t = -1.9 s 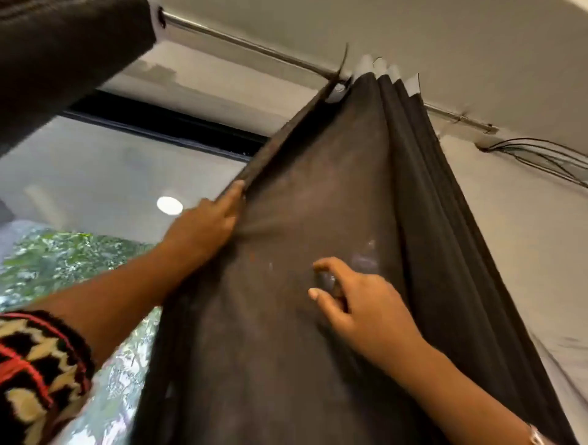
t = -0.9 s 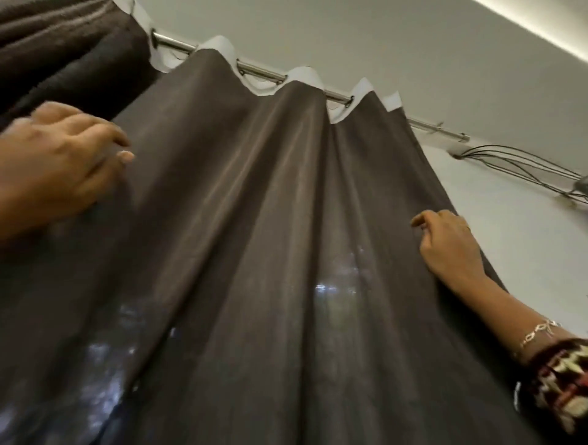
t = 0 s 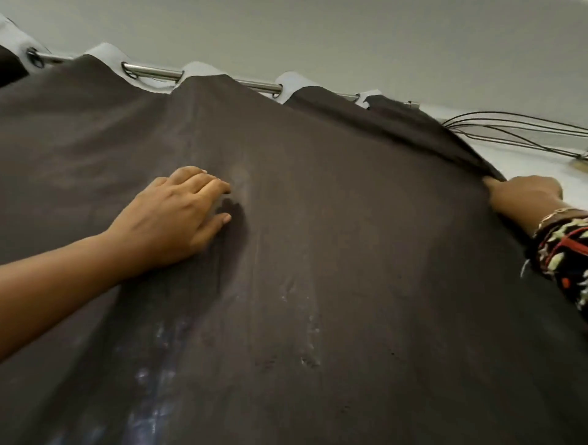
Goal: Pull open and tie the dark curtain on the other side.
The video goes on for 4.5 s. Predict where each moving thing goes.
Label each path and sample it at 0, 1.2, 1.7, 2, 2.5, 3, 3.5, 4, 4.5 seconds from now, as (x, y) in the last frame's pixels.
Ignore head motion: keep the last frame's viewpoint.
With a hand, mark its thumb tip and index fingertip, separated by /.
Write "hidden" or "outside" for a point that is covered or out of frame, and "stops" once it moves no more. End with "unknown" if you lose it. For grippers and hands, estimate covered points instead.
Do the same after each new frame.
dark brown curtain: (294, 275) (215, 299) (237, 288) (218, 298) (133, 291) (139, 295) (183, 286) (133, 300) (99, 322)
left hand: (236, 209)/(226, 190) (138, 253)/(99, 209) (180, 255)/(132, 212) (130, 250)/(85, 218) outside outside outside (18, 275)/outside outside
right hand: (504, 194)/(489, 184) (345, 198)/(347, 197) (437, 198)/(437, 197) (366, 188)/(387, 188) (172, 188)/(222, 190) (170, 197)/(198, 207) (315, 204)/(321, 203) (198, 164)/(234, 166) (88, 208)/(99, 206)

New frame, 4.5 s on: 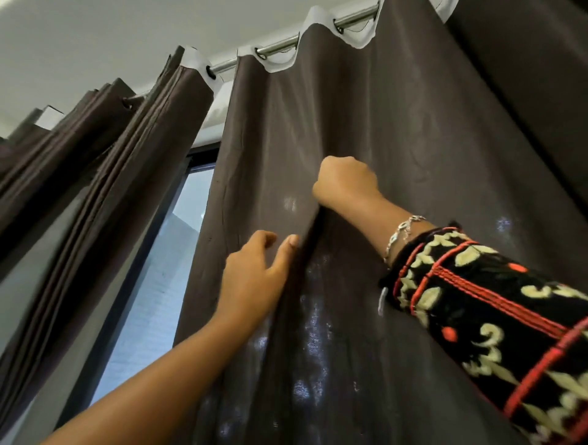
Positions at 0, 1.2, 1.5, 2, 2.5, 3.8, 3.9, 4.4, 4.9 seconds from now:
dark brown curtain: (358, 257) (556, 252) outside outside outside outside outside outside outside
left hand: (285, 235)/(269, 228) (409, 241)/(435, 256) (583, 230)/(580, 232) outside (547, 391)/(563, 295) outside outside outside outside
right hand: (332, 179)/(331, 176) (546, 183)/(584, 212) outside outside outside outside outside outside outside

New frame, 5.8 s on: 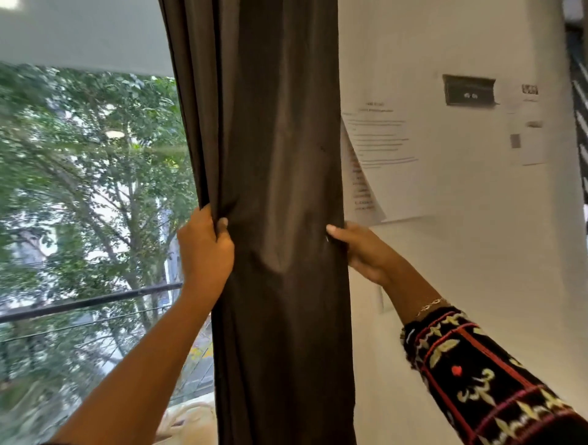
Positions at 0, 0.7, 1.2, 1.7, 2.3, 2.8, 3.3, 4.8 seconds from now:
dark brown curtain: (276, 225) (277, 228) (274, 258) (275, 287) (258, 98) (255, 33) outside (191, 352)
left hand: (218, 220)/(217, 200) (266, 246)/(269, 219) (260, 269)/(259, 242) (257, 269)/(244, 240) (257, 150)/(259, 134) (275, 138)/(280, 60) (104, 78)/(111, 6) outside
right hand: (323, 230)/(317, 226) (271, 274)/(274, 248) (277, 359)/(274, 350) (300, 325)/(292, 321) (295, 0)/(306, 7) outside outside outside

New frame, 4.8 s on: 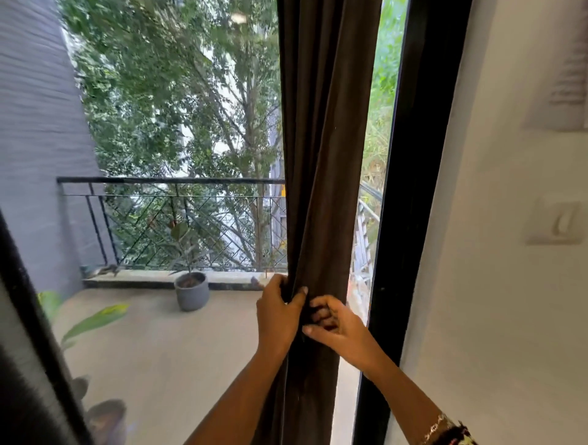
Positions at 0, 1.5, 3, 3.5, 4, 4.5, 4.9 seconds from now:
dark brown curtain: (320, 220) (331, 240) (326, 257) (325, 261) (312, 274) (314, 282) (319, 283)
left hand: (303, 288)/(296, 285) (336, 336)/(326, 303) (328, 327)/(300, 307) (319, 333)/(310, 317) (304, 381)/(309, 364) (342, 407)/(322, 392) (325, 361)/(322, 345)
right hand: (302, 334)/(307, 311) (327, 323)/(315, 312) (327, 352)/(330, 372) (326, 343)/(317, 349) (324, 346)/(307, 355) (319, 362)/(306, 371) (324, 372)/(311, 373)

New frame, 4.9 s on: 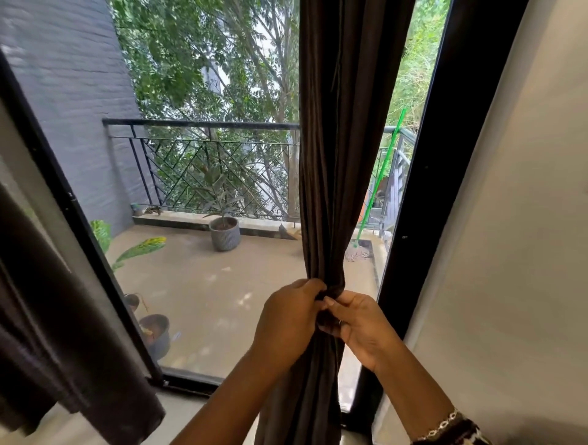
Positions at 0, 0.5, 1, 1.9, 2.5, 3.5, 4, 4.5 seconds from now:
dark brown curtain: (329, 216) (347, 217) (349, 215) (338, 221) (345, 228) (354, 179) hidden hidden
left hand: (327, 289)/(327, 276) (340, 281)/(344, 272) (351, 287)/(355, 278) (338, 288)/(338, 268) (339, 296)/(343, 282) (334, 275)/(328, 265) unknown
right hand: (325, 299)/(313, 299) (346, 318)/(340, 315) (363, 269)/(360, 268) (343, 286)/(341, 281) (347, 305)/(336, 294) (357, 294)/(363, 283) unknown

